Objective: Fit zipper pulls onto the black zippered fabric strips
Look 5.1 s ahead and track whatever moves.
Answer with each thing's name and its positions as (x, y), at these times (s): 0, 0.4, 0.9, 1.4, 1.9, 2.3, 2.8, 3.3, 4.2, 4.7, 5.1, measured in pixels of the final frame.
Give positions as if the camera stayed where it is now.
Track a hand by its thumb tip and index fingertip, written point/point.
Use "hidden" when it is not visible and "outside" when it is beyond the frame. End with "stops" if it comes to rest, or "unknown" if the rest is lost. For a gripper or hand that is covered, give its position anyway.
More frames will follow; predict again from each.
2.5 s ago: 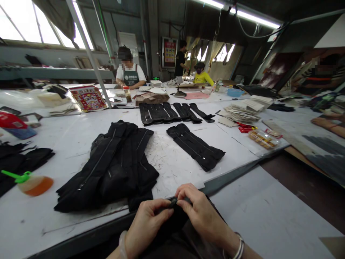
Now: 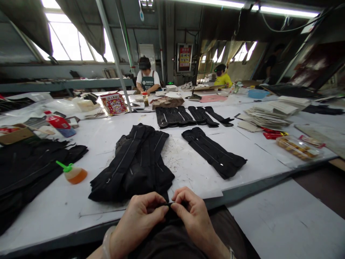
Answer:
black zippered fabric strip: (169, 214) (168, 213) (167, 214) (160, 207) (184, 205) (194, 218) (193, 230) (190, 231) (180, 223) (178, 217) (177, 214)
left hand: (167, 206)/(168, 209) (164, 205)/(163, 210) (162, 205)/(160, 210) (159, 183)/(159, 191) (171, 200)/(171, 180) (181, 206)/(183, 196) (180, 212)/(181, 213) (183, 210)/(182, 214) (170, 213)/(172, 207) (180, 213)/(172, 213) (177, 208)/(174, 209)
right hand: (175, 204)/(179, 209) (175, 203)/(178, 207) (175, 201)/(178, 208) (165, 218)/(167, 193) (205, 215)/(210, 226) (214, 231)/(222, 243) (214, 239)/(221, 252) (202, 236)/(203, 243) (188, 214)/(188, 225) (186, 210)/(183, 212) (188, 214)/(179, 216)

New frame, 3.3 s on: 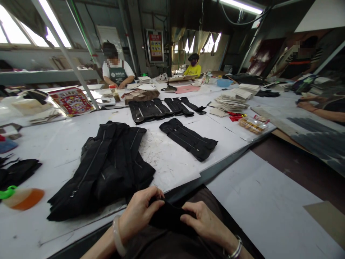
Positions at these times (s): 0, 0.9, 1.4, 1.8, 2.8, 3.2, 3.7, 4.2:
black zippered fabric strip: (171, 217) (161, 213) (157, 208) (157, 206) (159, 207) (159, 211) (158, 213) (168, 219)
left hand: (162, 200)/(162, 204) (150, 207)/(152, 201) (158, 204)/(152, 206) (156, 199)/(154, 202) (156, 202)/(160, 203) (155, 206)/(158, 210) (155, 205)/(155, 208) (157, 212)/(154, 214)
right hand: (182, 217)/(184, 223) (168, 202)/(169, 212) (165, 199)/(161, 202) (166, 202)/(158, 207) (166, 196)/(161, 203) (161, 199)/(159, 201) (163, 203)/(160, 204) (158, 210)/(157, 205)

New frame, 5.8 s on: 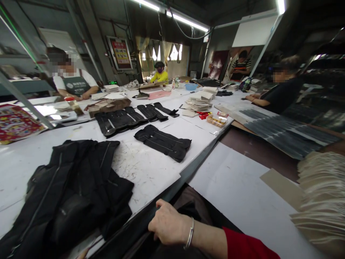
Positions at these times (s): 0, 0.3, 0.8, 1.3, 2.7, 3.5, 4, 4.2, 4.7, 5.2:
black zippered fabric strip: (132, 241) (129, 240) (146, 233) (144, 239) (148, 220) (148, 227) (147, 214) (145, 217) stops
right hand: (155, 240)/(160, 236) (146, 247)/(151, 243) (157, 212)/(153, 199) (155, 206)/(158, 210) (154, 203)/(153, 208) (149, 207)/(147, 210) (153, 209)/(148, 198) (153, 211)/(141, 213) (150, 201)/(147, 209) (144, 205)/(142, 206)

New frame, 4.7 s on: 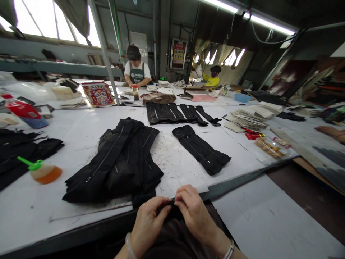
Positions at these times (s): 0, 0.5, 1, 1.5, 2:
black zippered fabric strip: (174, 213) (174, 212) (169, 208) (165, 210) (159, 208)
left hand: (170, 206)/(173, 205) (174, 201)/(171, 206) (170, 202)/(169, 203) (164, 202)/(161, 208) (154, 201)/(151, 211)
right hand: (180, 200)/(177, 206) (175, 200)/(174, 201) (173, 196)/(172, 199) (170, 198)/(168, 204) (168, 197)/(165, 202)

